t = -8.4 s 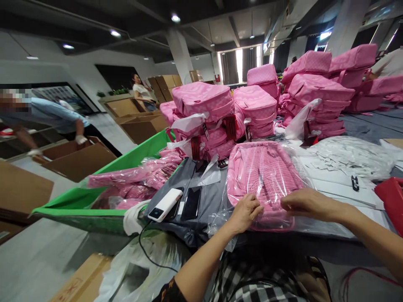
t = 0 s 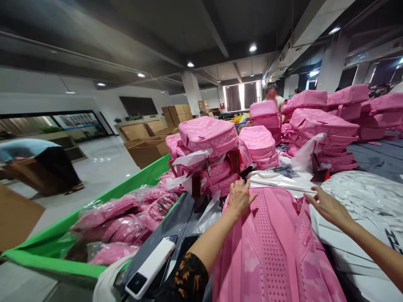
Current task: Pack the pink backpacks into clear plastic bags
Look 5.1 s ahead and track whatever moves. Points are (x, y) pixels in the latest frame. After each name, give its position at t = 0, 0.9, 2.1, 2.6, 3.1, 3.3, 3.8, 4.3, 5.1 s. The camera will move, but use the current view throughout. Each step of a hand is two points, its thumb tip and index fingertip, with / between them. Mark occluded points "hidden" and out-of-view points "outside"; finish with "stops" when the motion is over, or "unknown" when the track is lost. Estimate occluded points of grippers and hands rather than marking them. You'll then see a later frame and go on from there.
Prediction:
pink backpack: (274, 247) (266, 246) (275, 259) (272, 252) (268, 243) (271, 243) (271, 249) (276, 252) (273, 255)
left hand: (257, 195)/(252, 183) (287, 288)/(283, 291) (253, 211)/(254, 205) (283, 228)/(271, 207) (278, 224)/(270, 206) (279, 219)/(270, 204) (281, 250)/(275, 242) (279, 261)/(278, 242) (285, 286)/(277, 253)
right hand: (299, 196)/(306, 199) (276, 188)/(281, 190) (274, 208)/(270, 206) (272, 201)/(266, 193) (277, 196)/(273, 192) (277, 196)/(272, 191) (275, 230)/(273, 226) (272, 234)/(271, 236) (258, 242)/(249, 241)

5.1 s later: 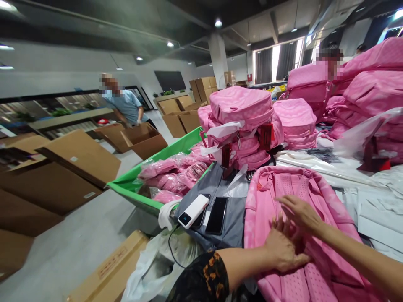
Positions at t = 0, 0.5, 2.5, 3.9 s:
pink backpack: (299, 231) (292, 227) (288, 204) (291, 209)
left hand: (308, 258)/(303, 230) (266, 180)/(269, 178) (301, 215)/(295, 194) (304, 215)/(296, 196)
right hand: (285, 216)/(276, 213) (280, 205)/(273, 199) (315, 167)/(315, 166) (317, 150)/(319, 157)

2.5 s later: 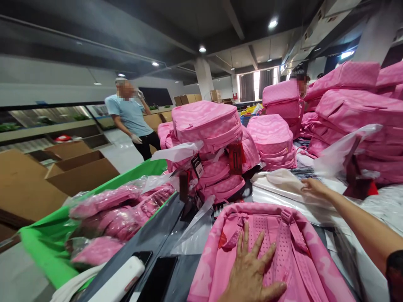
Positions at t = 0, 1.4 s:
pink backpack: (268, 264) (271, 278)
right hand: (300, 191)/(300, 189) (299, 172)/(302, 180)

